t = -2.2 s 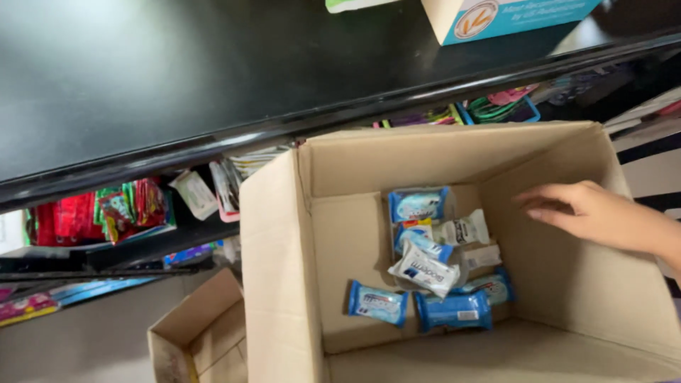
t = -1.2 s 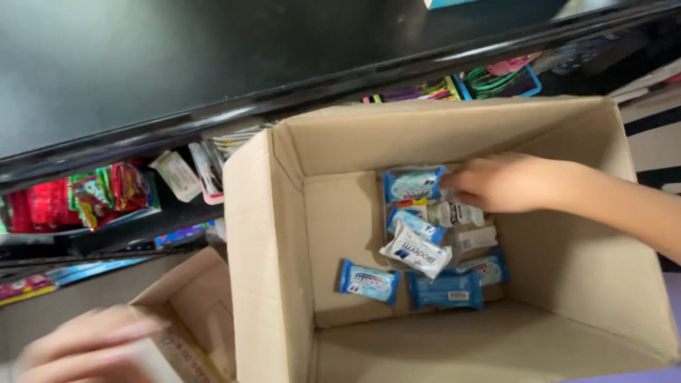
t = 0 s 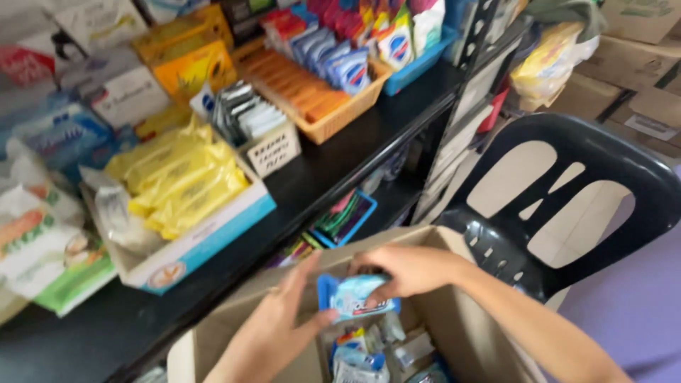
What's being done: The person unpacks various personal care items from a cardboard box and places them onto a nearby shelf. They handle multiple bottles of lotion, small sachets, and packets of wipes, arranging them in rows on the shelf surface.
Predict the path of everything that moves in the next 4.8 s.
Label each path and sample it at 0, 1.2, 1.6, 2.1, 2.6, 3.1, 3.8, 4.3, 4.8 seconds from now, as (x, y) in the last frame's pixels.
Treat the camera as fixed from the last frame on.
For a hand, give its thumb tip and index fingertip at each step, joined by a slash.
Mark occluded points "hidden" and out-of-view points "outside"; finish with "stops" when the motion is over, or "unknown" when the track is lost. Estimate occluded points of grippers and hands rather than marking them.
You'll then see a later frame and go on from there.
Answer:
large cardboard box: (362, 324) (362, 324) (368, 349) (385, 354) (387, 357) (356, 355) stops
blue soap packet: (359, 297) (404, 235) (393, 263) (399, 265) (399, 294) (379, 277) (361, 288) (355, 286) (355, 284)
left hand: (328, 307)/(313, 257) (230, 246)/(233, 257) (222, 363)/(209, 359) (226, 370)/(201, 317) (265, 377)/(246, 322) (361, 296)/(362, 288) (342, 290)/(342, 282) (349, 293)/(354, 290) (346, 292)/(347, 290)
right hand: (370, 309)/(352, 277) (417, 246)/(420, 230) (410, 265)/(403, 248) (418, 260)/(416, 241) (412, 291)/(400, 275) (383, 278)/(384, 271) (372, 290)/(365, 276) (372, 335)/(380, 310) (366, 366)/(353, 341)

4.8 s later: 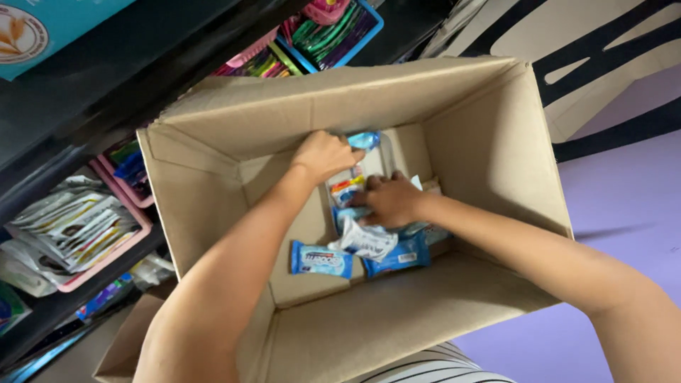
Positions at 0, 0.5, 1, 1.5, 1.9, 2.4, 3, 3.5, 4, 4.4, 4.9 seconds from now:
blue soap packet: (362, 141) (363, 142) (362, 144) (364, 143) (366, 145) (422, 139) stops
blue soap packet: (398, 256) (398, 256) (398, 256) (389, 264) (397, 254) (407, 190) (389, 149) (365, 161) (359, 172) (371, 169) (385, 166)
blue soap packet: (351, 217) (351, 217) (396, 190) (412, 192) stops
left hand: (347, 156)/(349, 154) (349, 153)/(354, 152) (353, 153)/(356, 154) (356, 149)/(359, 151) (342, 164)/(342, 157) (392, 207)/(397, 175) (395, 180)/(399, 155) (340, 157)/(348, 151) (339, 167)/(347, 160) (352, 160)/(354, 155) (361, 162)/(367, 153)
right hand: (363, 229)/(351, 206) (372, 230)/(372, 219) (416, 169)/(395, 158) (408, 264)/(404, 247) (422, 239)/(413, 227) (432, 176)/(414, 174) (407, 186)/(402, 140) (386, 172)/(376, 147) (376, 171)/(366, 162) (390, 163)/(380, 148) (388, 166)/(387, 154)

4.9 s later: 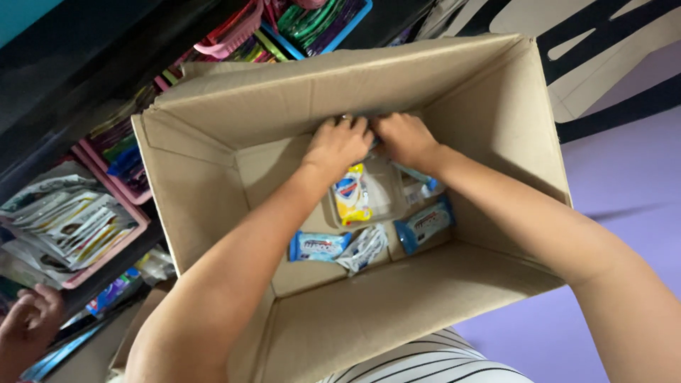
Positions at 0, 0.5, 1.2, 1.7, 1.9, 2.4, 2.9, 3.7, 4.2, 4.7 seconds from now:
blue soap packet: (373, 145) (376, 144) (413, 130) stops
blue soap packet: (422, 179) (421, 163) (447, 132) (469, 158) (461, 173) (441, 138) (441, 138) (432, 139) (426, 122) (425, 146)
blue soap packet: (425, 224) (425, 224) (425, 224) (425, 224) (425, 224) (449, 217) (435, 252) (394, 170) (397, 158) (391, 158)
yellow Safeguard soap packet: (350, 195) (350, 195) (362, 206) (382, 171) (357, 183) (302, 154) (312, 152) (338, 147) stops
left hand: (353, 145)/(358, 135) (353, 145)/(362, 132) (375, 182)/(374, 183) (367, 173)/(373, 153) (358, 146)/(359, 140) (337, 161)/(336, 157) (360, 159)/(364, 158) (368, 182)/(369, 170) (367, 157)/(367, 162) (361, 158)/(364, 159)
right hand: (380, 146)/(378, 135) (405, 161)/(417, 137) (435, 148)/(429, 116) (469, 168)/(452, 144) (467, 176)/(456, 161) (417, 248)/(420, 249) (431, 260)/(420, 249) (456, 133)/(456, 129) (431, 144)/(413, 134) (441, 172)/(430, 128)

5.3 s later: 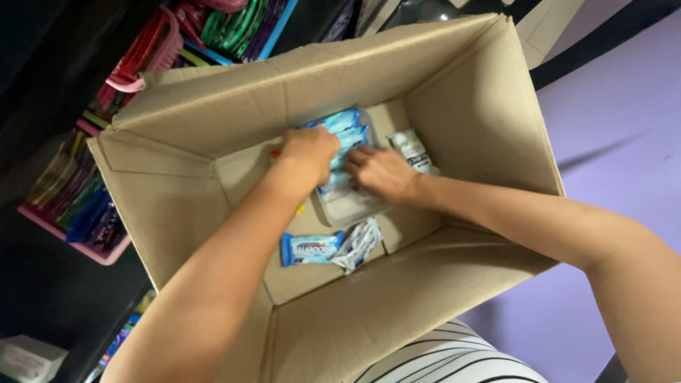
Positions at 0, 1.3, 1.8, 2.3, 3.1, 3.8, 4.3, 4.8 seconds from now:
blue soap packet: (340, 176) (354, 167) (351, 171) (362, 166) (366, 172) (343, 179) stops
blue soap packet: (312, 248) (366, 203) (348, 190) (359, 186) (363, 188) (347, 200) stops
yellow Safeguard soap packet: (277, 160) (277, 160) (277, 160) (277, 160) (277, 160) (277, 160) (296, 213) (288, 202)
white Safeguard soap packet: (406, 179) (406, 179) (406, 179) (406, 179) (410, 152) (381, 141) (369, 176) (393, 161)
left hand: (320, 165)/(324, 154) (329, 168)/(332, 164) (324, 171)/(331, 163) (341, 193)/(341, 176) (338, 191)/(341, 180) (371, 147)/(365, 150) (317, 180)/(315, 159) (299, 198)/(298, 170)
right hand: (362, 181)/(355, 171) (383, 203)/(371, 198) (373, 187)/(374, 181) (379, 165)/(388, 153) (430, 167)/(401, 144) (382, 145)/(375, 137) (388, 185)/(370, 159) (405, 163)/(395, 139)

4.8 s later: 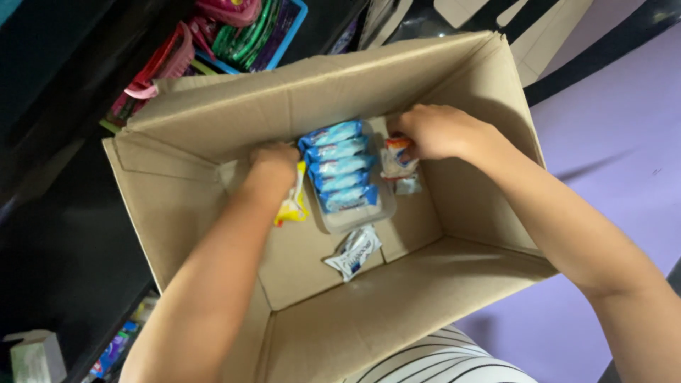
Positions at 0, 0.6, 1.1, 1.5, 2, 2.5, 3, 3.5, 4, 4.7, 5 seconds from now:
white Bioderm soap packet: (354, 252) (354, 252) (354, 252) (359, 249) (383, 239) (391, 154) (369, 140) (368, 151) (378, 181) (385, 196) (390, 203)
white soap packet with black label: (406, 184) (406, 184) (406, 184) (407, 164) (417, 163) (418, 171) (373, 222) (392, 236) (418, 166) (409, 150) (402, 156)
yellow Safeguard soap packet: (293, 196) (343, 196) (353, 200) (360, 188) stops
white Safeguard soap packet: (398, 157) (379, 190) (381, 189) (387, 183) stops
left hand: (300, 193)/(299, 166) (331, 206)/(340, 186) (343, 184)/(352, 171) (384, 223)/(390, 225) (373, 243)/(374, 245) (364, 175)/(364, 149) (335, 152)/(338, 141) (336, 164)/(343, 149) (351, 203)/(359, 180) (364, 213)/(379, 189) (355, 220)/(379, 196)
right hand: (407, 162)/(397, 137) (384, 190)/(376, 181) (385, 172)/(380, 165) (407, 162)/(386, 132) (424, 159)/(414, 145) (418, 164)/(413, 154) (389, 222)/(365, 216) (407, 235)/(383, 233) (436, 163)/(417, 148) (424, 145)/(422, 134) (418, 155)/(414, 146)

